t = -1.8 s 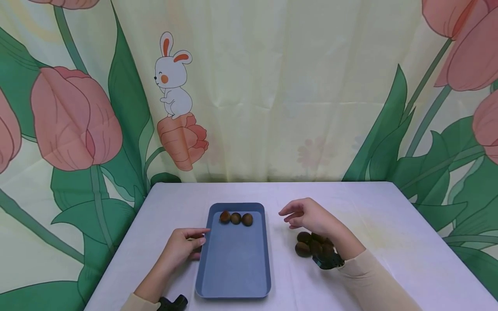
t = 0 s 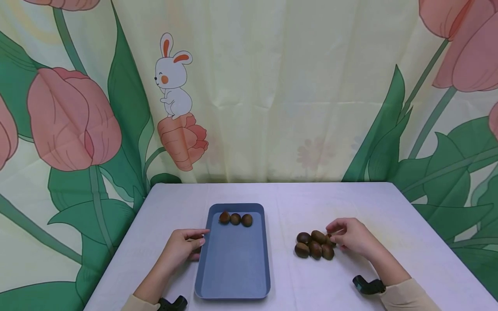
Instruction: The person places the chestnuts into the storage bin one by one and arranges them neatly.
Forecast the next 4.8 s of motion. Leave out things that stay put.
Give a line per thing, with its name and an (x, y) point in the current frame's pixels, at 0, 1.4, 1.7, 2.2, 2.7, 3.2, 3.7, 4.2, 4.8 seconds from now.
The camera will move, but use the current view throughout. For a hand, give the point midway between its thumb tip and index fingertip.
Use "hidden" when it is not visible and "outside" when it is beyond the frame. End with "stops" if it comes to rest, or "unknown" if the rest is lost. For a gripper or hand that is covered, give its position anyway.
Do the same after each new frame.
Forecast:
brown chestnut: (331, 240) (331, 241) (331, 238) (323, 231) (306, 224) (287, 220) (271, 220) (254, 222) (237, 224)
right hand: (333, 237) (334, 242) (333, 238) (325, 231) (306, 224) (288, 219) (272, 221) (255, 222) (239, 224)

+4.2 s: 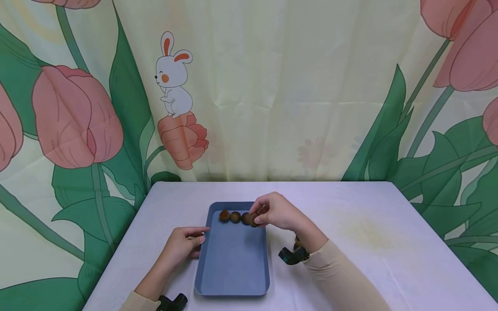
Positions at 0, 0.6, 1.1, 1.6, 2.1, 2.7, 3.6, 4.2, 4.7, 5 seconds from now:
brown chestnut: (254, 219) (236, 221) (229, 226) (225, 229) stops
right hand: (255, 220) (238, 221) (229, 225) (225, 228) (224, 226) (228, 222) (255, 214) (277, 213) (298, 219) (311, 223)

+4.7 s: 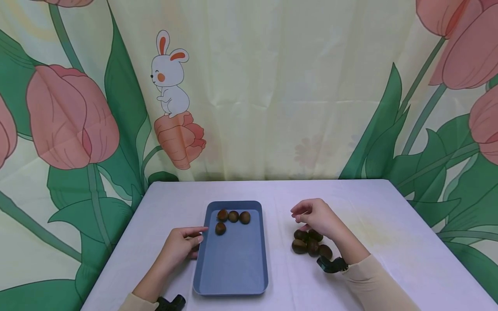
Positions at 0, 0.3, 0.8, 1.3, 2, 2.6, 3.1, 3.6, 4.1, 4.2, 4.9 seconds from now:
brown chestnut: (324, 252) (324, 252) (324, 252) (324, 252) (326, 252) (328, 251) (326, 241) (314, 232) (296, 224) (291, 222) (262, 218)
right hand: (296, 217) (308, 221) (324, 229) (330, 242) (329, 250) (331, 250) (328, 243) (315, 232) (297, 223) (292, 221) (263, 218)

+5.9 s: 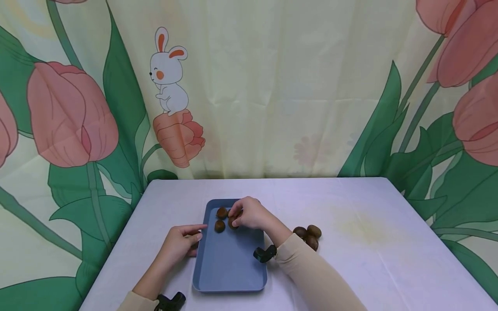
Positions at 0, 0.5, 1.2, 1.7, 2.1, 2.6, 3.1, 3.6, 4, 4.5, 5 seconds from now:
right hand: (233, 223) (231, 226) (237, 219) (249, 214) (259, 213) (278, 215) (297, 218) (311, 223) (315, 229) (317, 233) (317, 233)

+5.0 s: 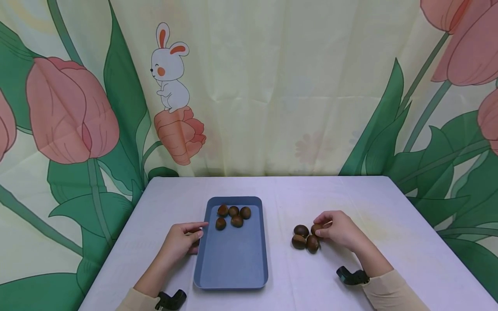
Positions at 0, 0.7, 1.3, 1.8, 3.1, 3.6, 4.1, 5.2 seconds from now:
brown chestnut: (317, 230) (309, 221) (284, 211) (263, 211) (244, 219) (243, 221) (245, 227) (248, 225)
right hand: (318, 231) (310, 221) (286, 211) (264, 212) (245, 220) stops

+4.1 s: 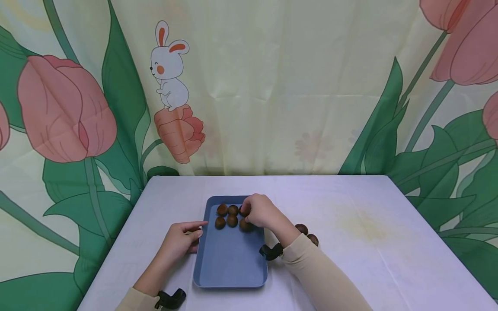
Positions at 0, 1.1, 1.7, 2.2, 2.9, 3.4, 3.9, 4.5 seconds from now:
brown chestnut: (246, 225) (248, 223) (245, 222) (245, 221) (245, 218) stops
right hand: (246, 218) (247, 220) (245, 221) (246, 218) (253, 214) stops

